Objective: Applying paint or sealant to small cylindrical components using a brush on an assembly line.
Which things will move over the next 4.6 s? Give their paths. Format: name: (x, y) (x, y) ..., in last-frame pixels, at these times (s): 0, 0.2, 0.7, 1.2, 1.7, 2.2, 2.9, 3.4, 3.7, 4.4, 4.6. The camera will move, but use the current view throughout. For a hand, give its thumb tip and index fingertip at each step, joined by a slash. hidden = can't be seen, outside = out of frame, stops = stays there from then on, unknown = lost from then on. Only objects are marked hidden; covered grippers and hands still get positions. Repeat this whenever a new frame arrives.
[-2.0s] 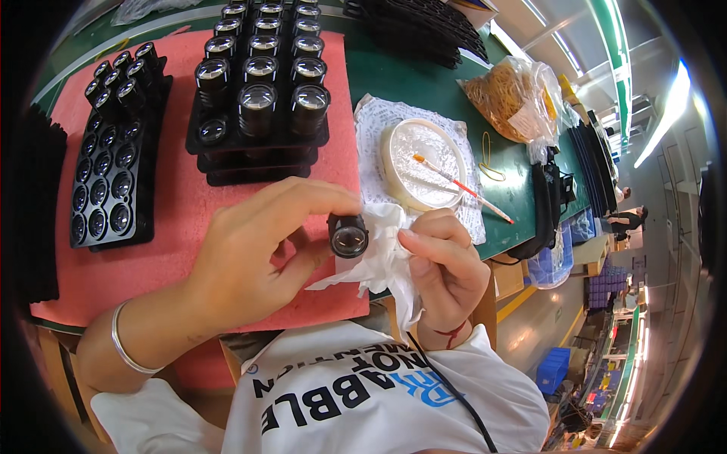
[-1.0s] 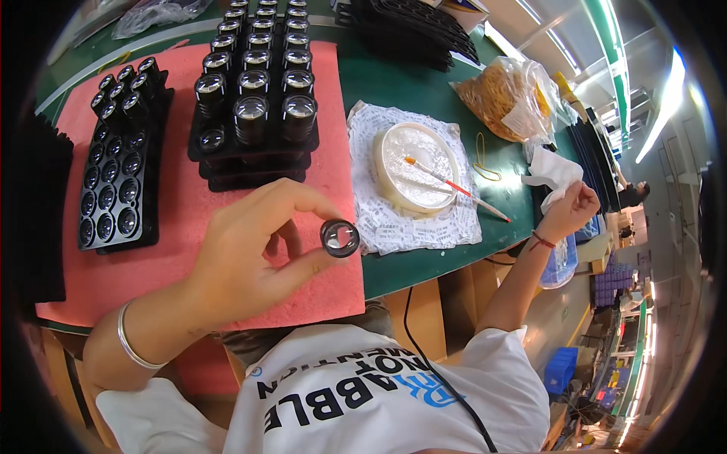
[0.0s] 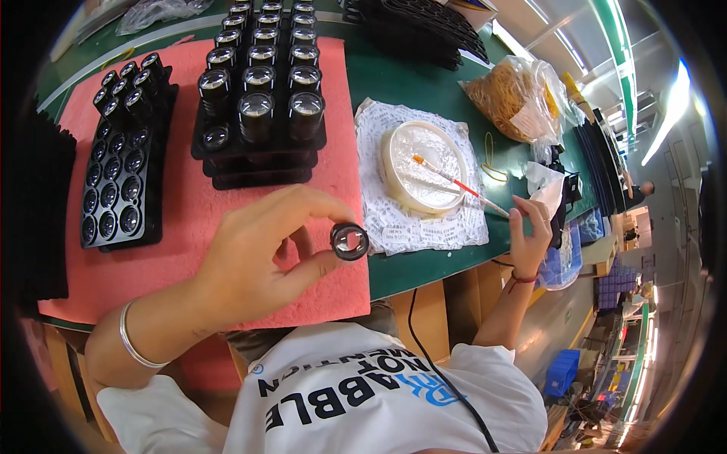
red and white paintbrush: (462, 186) (462, 186) (463, 187) (550, 155) (556, 154) (563, 189) (526, 163) (509, 172) (512, 162) (524, 175) (524, 178)
black cylindrical lens component: (350, 242) (351, 241) (352, 242) (348, 238) (337, 244) (337, 239) (339, 251) hidden (88, 122) (98, 117) (98, 117)
left hand: (331, 257)/(342, 218) (334, 262)/(340, 223) (339, 268)/(336, 227) (343, 265)/(336, 222) (334, 264)/(326, 227) (335, 260)/(329, 225) (330, 264)/(331, 226) (55, 112)/(47, 100) (96, 131)/(94, 124) (95, 113)/(81, 107) (196, 110)/(172, 81)
right hand: (518, 208)/(520, 201) (509, 211)/(512, 204) (508, 218)/(508, 207) (512, 215)/(519, 200) (516, 229)/(521, 211) (554, 243)/(551, 231) (547, 213)/(543, 216) (552, 214)/(544, 213) (554, 217)/(549, 211) stops

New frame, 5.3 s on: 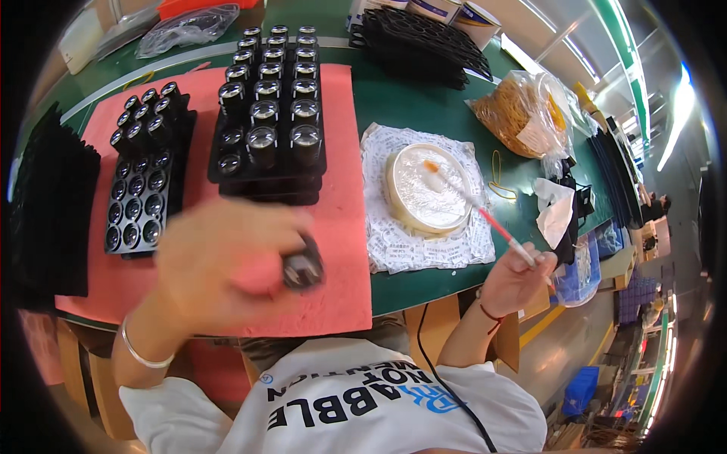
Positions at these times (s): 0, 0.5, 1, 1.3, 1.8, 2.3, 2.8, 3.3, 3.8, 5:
red and white paintbrush: (492, 222) (468, 247) (431, 262) (427, 260) (430, 251) (425, 268) (418, 255) (434, 261) (419, 268) (482, 234)
black cylindrical lens component: (302, 266) (315, 243) (313, 230) (313, 228) (319, 233) (307, 223) (302, 222) (297, 226) (289, 227) (138, 172)
left hand: (283, 261)/(285, 232) (307, 268)/(304, 239) (309, 262)/(303, 232) (308, 261)/(302, 231) (312, 257)/(317, 227) (312, 252)/(301, 229) (307, 251)/(304, 227) (301, 254)/(296, 229) (306, 257)/(280, 231) (164, 193)/(142, 157)
right hand: (552, 267)/(541, 264) (532, 282)/(527, 269) (504, 290)/(501, 275) (499, 293)/(498, 277) (496, 282)/(496, 273) (498, 298)/(498, 287) (492, 290)/(490, 279) (511, 290)/(504, 280) (508, 295)/(494, 287) (542, 281)/(529, 275)

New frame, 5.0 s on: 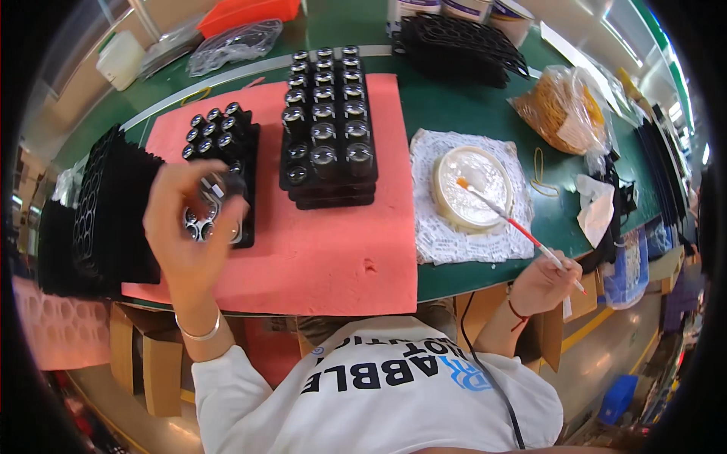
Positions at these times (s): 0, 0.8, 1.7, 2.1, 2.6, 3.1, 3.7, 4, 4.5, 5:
red and white paintbrush: (521, 230) (523, 224) (542, 246) (541, 240) (489, 255) (476, 255) (478, 263) (474, 261) (484, 253) (495, 250)
black cylindrical lens component: (222, 188) (223, 162) stops
black cylindrical lens component: (324, 161) (324, 161) (369, 245) (372, 227) (376, 225) (376, 227) (378, 229) (379, 232) (377, 243) (193, 172)
left hand: (243, 203)/(223, 176) (233, 169)/(212, 155) (363, 255)/(362, 227) (367, 246)/(365, 224) (376, 243)/(374, 225) (375, 247)/(375, 229) (374, 247)/(373, 228) (375, 251)/(375, 230) (369, 262)/(376, 230) (200, 180)/(188, 171)
right hand: (575, 278)/(563, 271) (574, 283)/(567, 261) (586, 281)/(568, 269) (596, 267)/(577, 263) (565, 277)/(545, 274) (554, 276)/(534, 271) (558, 280)/(538, 276) (555, 279)/(534, 273) (558, 280)/(543, 275) (562, 285)/(545, 278)

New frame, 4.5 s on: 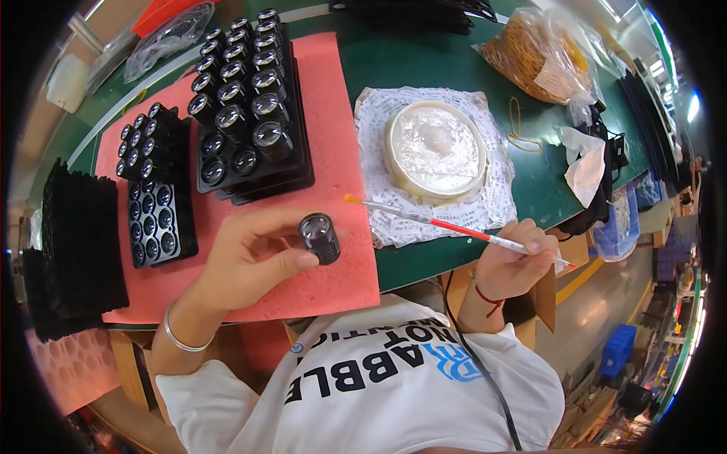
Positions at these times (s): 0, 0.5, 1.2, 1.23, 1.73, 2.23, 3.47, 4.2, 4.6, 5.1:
red and white paintbrush: (460, 229) (474, 223) (472, 213) (472, 212) (525, 216) (520, 226) (467, 231) (465, 230) (471, 227) (461, 241)
black cylindrical lens component: (320, 237) (131, 185) (139, 176) stops
black cylindrical lens component: (273, 141) (273, 141) (273, 141) (273, 141) (271, 142) (323, 242) (350, 219) (343, 213) stops
left hand: (314, 261)/(321, 220) (138, 193)/(127, 186) (145, 183)/(127, 179) (144, 181)/(124, 177) (279, 165)/(253, 149) (329, 257)/(317, 229) (350, 237)/(355, 213) (349, 234)/(337, 213) (347, 234)/(351, 202) (349, 234)/(344, 211)
right hand: (551, 259)/(532, 252) (555, 262)/(535, 255) (547, 259)/(530, 250) (547, 258)/(531, 250) (584, 270)/(566, 250) (577, 265)/(553, 253) (559, 254)/(537, 250) (557, 252)/(534, 245) (559, 251)/(537, 243) (558, 256)/(535, 253)

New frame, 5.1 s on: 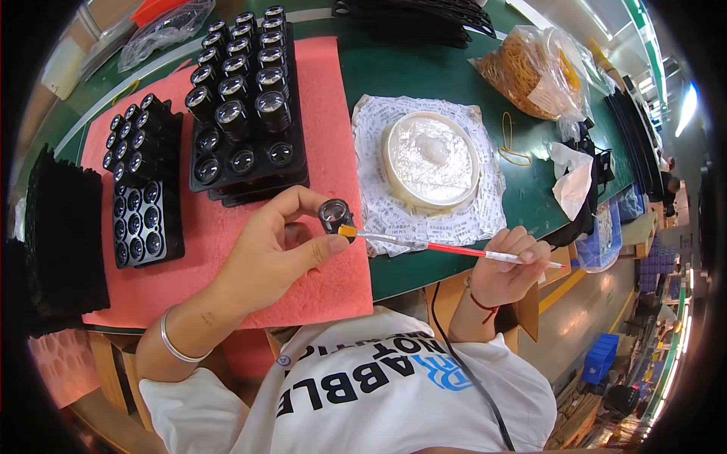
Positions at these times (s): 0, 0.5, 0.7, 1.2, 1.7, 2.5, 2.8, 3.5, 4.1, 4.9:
red and white paintbrush: (451, 250) (464, 230) (464, 239) (473, 233) (470, 231) (469, 231) (515, 227) (469, 233) (459, 235) (451, 244)
black cylindrical lens component: (336, 220) (348, 230) (319, 235) (107, 183) (115, 180) (107, 185) stops
black cylindrical lens component: (200, 103) (200, 103) (200, 103) (200, 103) (200, 103) (199, 101) (253, 214) (337, 222) (340, 222) (331, 217)
left hand: (342, 242)/(335, 218) (346, 250)/(348, 220) (309, 257)/(309, 220) (111, 185)/(104, 186) (120, 189)/(109, 185) (202, 122)/(182, 105) (267, 214)/(237, 188) (340, 243)/(334, 222) (339, 244)/(342, 214) (343, 241)/(326, 221)
right hand: (547, 263)/(525, 261) (548, 258)/(529, 255) (554, 261)/(533, 260) (554, 258)/(533, 259) (551, 258)/(529, 257) (544, 262)/(531, 258) (572, 275)/(551, 260) (556, 253)/(532, 251) (548, 256)/(525, 253) (545, 264)/(519, 259)

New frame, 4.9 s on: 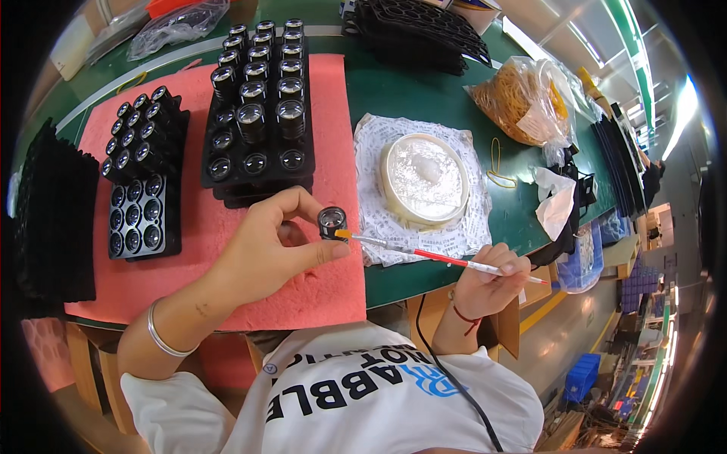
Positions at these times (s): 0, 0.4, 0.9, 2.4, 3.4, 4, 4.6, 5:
red and white paintbrush: (441, 258) (448, 250) (443, 258) (461, 240) (456, 245) (493, 247) (455, 248) (452, 243)
black cylindrical lens component: (333, 225) (338, 227) (335, 225) (133, 177) hidden (145, 180) stops
black cylindrical lens component: (251, 121) (251, 121) (251, 121) (251, 121) (251, 121) (333, 239) (342, 221) (343, 224)
left hand: (343, 248)/(327, 229) (341, 247)/(341, 223) (340, 246)/(333, 226) (128, 194)/(114, 178) (255, 151)/(226, 122) (325, 251)/(335, 218) (342, 243)/(337, 227) (343, 245)/(340, 226)
right hand: (529, 277)/(504, 272) (528, 273)/(508, 264) (531, 276)/(508, 271) (530, 269)/(515, 266) (527, 276)/(509, 276) (542, 287)/(519, 273) (539, 266)/(515, 265) (534, 266)/(512, 264)

